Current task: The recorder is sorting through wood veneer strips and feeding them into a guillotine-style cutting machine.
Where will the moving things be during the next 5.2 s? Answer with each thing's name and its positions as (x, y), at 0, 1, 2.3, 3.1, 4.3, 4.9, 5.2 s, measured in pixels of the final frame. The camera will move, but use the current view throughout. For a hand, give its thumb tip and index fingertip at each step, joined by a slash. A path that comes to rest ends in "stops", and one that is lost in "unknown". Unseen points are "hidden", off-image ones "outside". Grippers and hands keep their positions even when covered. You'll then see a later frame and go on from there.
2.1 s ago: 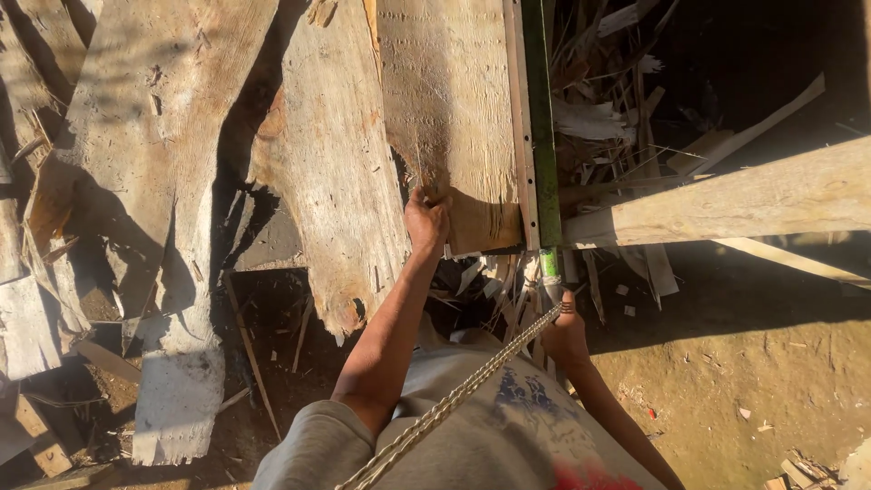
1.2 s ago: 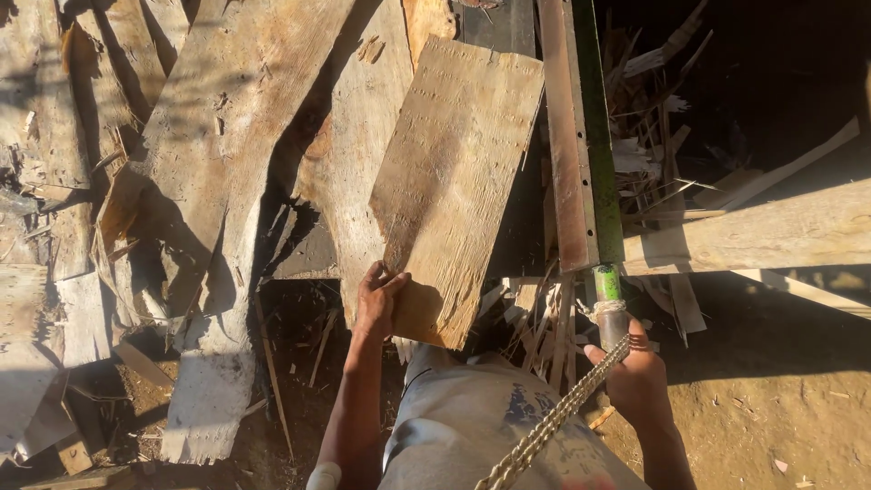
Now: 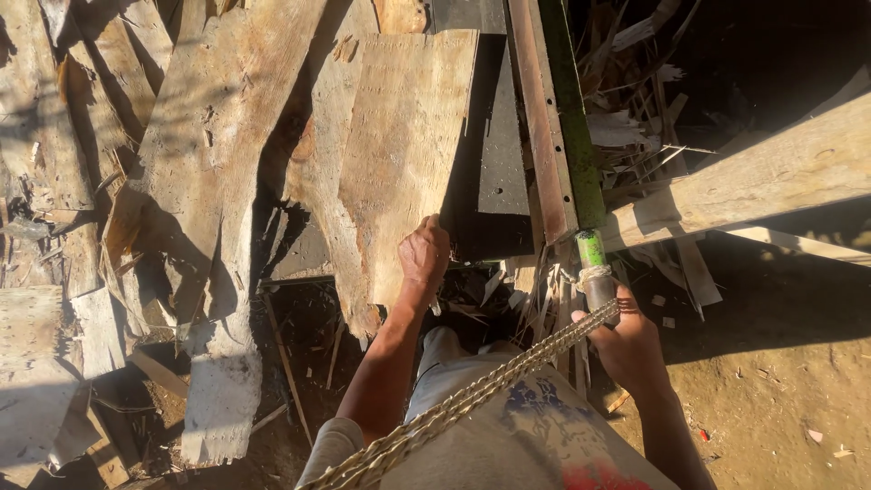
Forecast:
rectangular veneer sheet: (406, 157) (417, 247) (460, 148) (481, 145) (483, 154) (430, 137) (321, 119)
green cutter blade lever: (555, 122) (583, 86) (602, 128) (563, 134) (552, 149) stops
left hand: (435, 227)/(435, 217) (341, 285)/(345, 259) (423, 201)/(411, 181) (448, 188)/(435, 155) (454, 178)/(440, 146) (430, 159)/(424, 160) (390, 166)/(387, 174)
right hand: (582, 321)/(601, 285) (485, 176)/(482, 169) (651, 288)/(628, 271) (580, 315)/(602, 274) (557, 314)/(572, 294) (566, 320)/(586, 302) (575, 317)/(593, 298)

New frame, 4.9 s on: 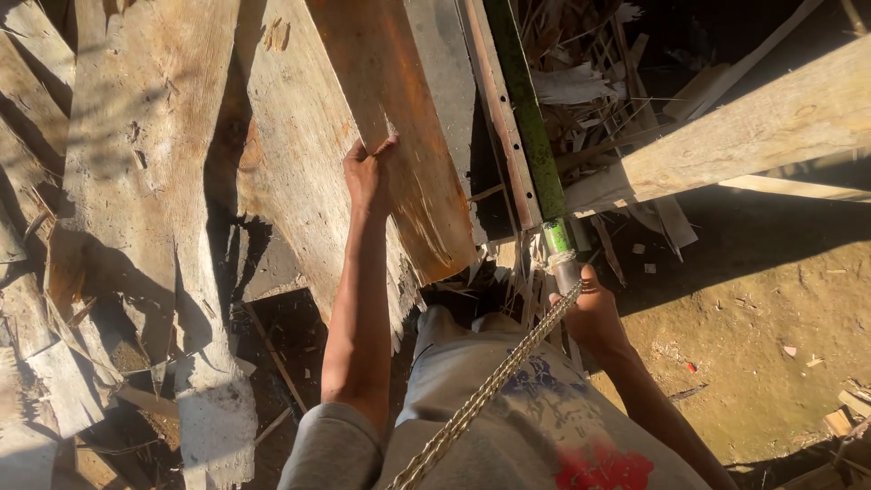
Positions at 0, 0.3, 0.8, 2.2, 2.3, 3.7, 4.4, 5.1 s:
rectangular veneer sheet: (388, 116) (261, 108) (288, 172) (346, 136) (350, 132) (348, 167) (349, 236) (338, 202)
green cutter blade lever: (514, 109) (518, 115) (539, 113) (534, 105) (536, 109) (530, 120) (538, 112) (514, 104)
left hand: (391, 140)/(385, 141) (349, 154)/(347, 162) (330, 171)/(325, 168) (379, 157)/(376, 164) (381, 153)/(376, 157) (367, 177)/(362, 183) (337, 237)/(327, 229) (342, 218)/(353, 216)
right hand: (554, 295)/(571, 274) (564, 294)/(579, 271) (576, 295)/(594, 263) (565, 296)/(582, 264) (566, 298)/(582, 271) (564, 313)/(581, 300) (498, 275)/(511, 241) (579, 232)/(562, 210)

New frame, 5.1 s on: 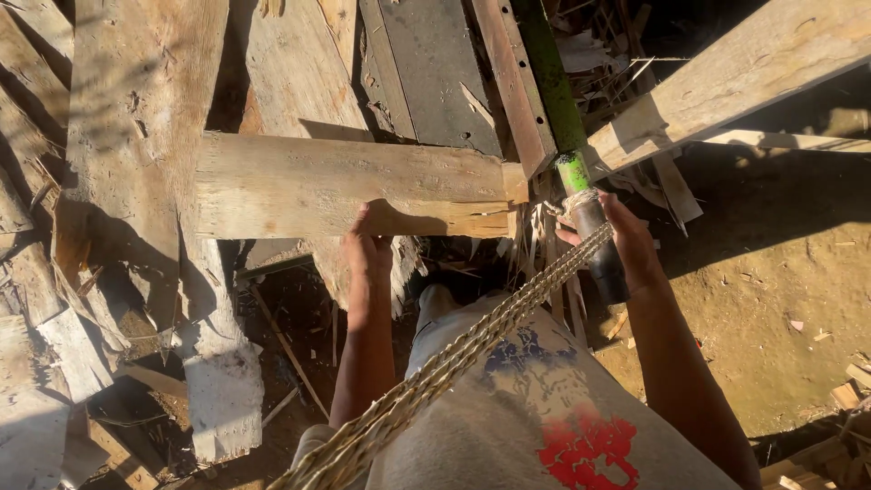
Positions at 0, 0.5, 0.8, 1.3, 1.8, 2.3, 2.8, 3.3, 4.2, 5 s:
rectangular veneer sheet: (357, 184) (305, 111) (337, 98) (327, 88) (306, 69) (306, 69) (306, 69) (320, 106) (321, 225) (306, 227)
green cutter blade lever: (531, 82) (527, 58) (506, 38) (499, 44) (494, 38) (500, 28) (476, 44) (449, 32) (488, 99) (488, 99)
left hand: (359, 207)/(370, 206) (351, 132)/(364, 136) (357, 115)/(373, 133) (348, 103)/(356, 124) (502, 167)/(498, 156) (680, 225)/(604, 230) (491, 178)/(501, 189) (358, 128)/(359, 141) (337, 262)/(346, 258) (387, 295)/(374, 276)
right hand: (602, 209)/(583, 190) (574, 269)/(582, 222) (565, 256)/(580, 214) (555, 258)/(577, 218) (560, 255)/(574, 238) (582, 241)/(586, 233) (555, 273)/(565, 253) (562, 257)/(570, 233) (452, 270)/(441, 266) (452, 270)/(449, 256)

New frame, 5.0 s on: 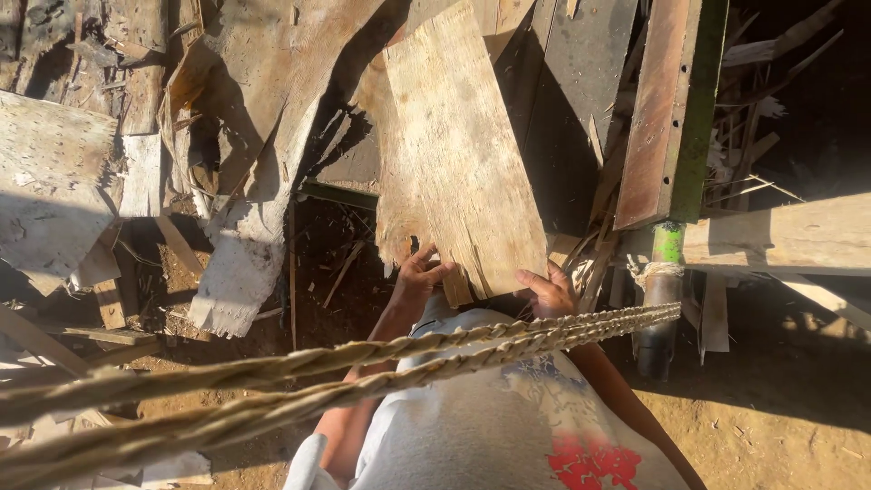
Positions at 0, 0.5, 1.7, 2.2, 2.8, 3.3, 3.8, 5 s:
rectangular veneer sheet: (463, 157) (564, 97) (598, 100) (606, 91) (596, 95) (515, 97) (528, 110) outside
green cutter blade lever: (676, 109) (676, 109) (715, 103) (678, 119) (649, 133) (626, 126) (664, 133) (639, 3)
left hand: (452, 264)/(446, 244) (508, 194)/(508, 176) (527, 183)/(521, 162) (534, 164)/(532, 142) (536, 164)/(531, 143) (479, 193)/(463, 174) (487, 183)/(479, 181) outside
right hand: (522, 273)/(523, 261) (518, 287)/(530, 250) (649, 330)/(665, 291) (632, 341)/(653, 311) (590, 329)/(616, 315) (583, 323)/(609, 312) (620, 326)/(636, 306) (636, 269)/(645, 262)

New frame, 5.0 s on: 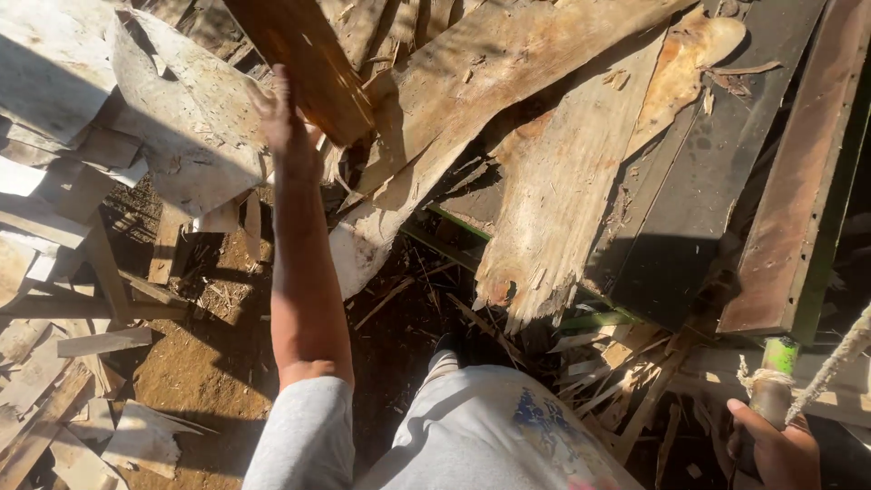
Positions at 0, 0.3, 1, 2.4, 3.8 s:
green cutter blade lever: (814, 177) (842, 203) (819, 239) outside outside
long narrow veneer strip: (565, 170) (565, 170) (577, 186) (580, 165) (640, 231)
large tapered veneer sheet: (456, 95) (456, 95) (456, 95) (456, 95) (522, 105)
left hand: (283, 99)/(261, 94) (440, 153)/(419, 133) (493, 234)/(492, 238) (492, 227)/(495, 231) (501, 160)/(498, 133)
right hand: (735, 408)/(745, 406) (738, 411)/(750, 405) (696, 441)/(674, 420) (528, 263)/(536, 243) (605, 383)/(612, 375)

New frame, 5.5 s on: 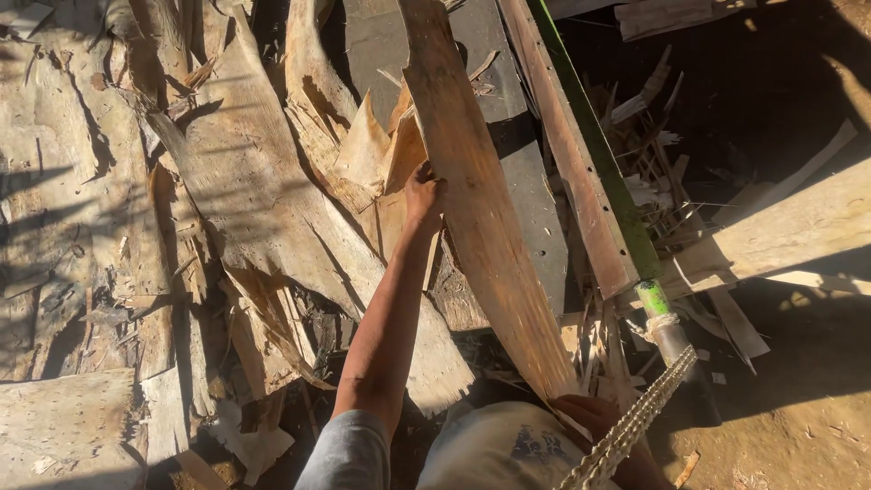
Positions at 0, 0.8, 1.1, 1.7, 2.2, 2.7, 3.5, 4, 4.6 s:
long narrow veneer strip: (476, 204) (472, 279) (459, 256) (439, 279) (469, 298) (453, 299) (466, 356) (437, 351) (419, 328)
ragged brown veneer scrap: (381, 152) (377, 213) (332, 188) (307, 210) (317, 195) (301, 220) (377, 172) (381, 208) (721, 185)
left hand: (441, 181)/(432, 157) (345, 221)/(377, 208) (351, 200)/(373, 196) (299, 220)/(318, 216) (318, 216)/(333, 207) (346, 219)/(358, 216) (405, 241)/(408, 225) (386, 290)/(391, 297) (331, 245)/(348, 245)
right hand: (596, 489)/(614, 441) (531, 361)/(529, 338) (531, 371)/(530, 366) (537, 377)/(539, 379) (532, 377)/(538, 383) (528, 381)/(534, 385) (469, 301)/(499, 239) (473, 235)/(476, 227) (597, 201)/(683, 182)

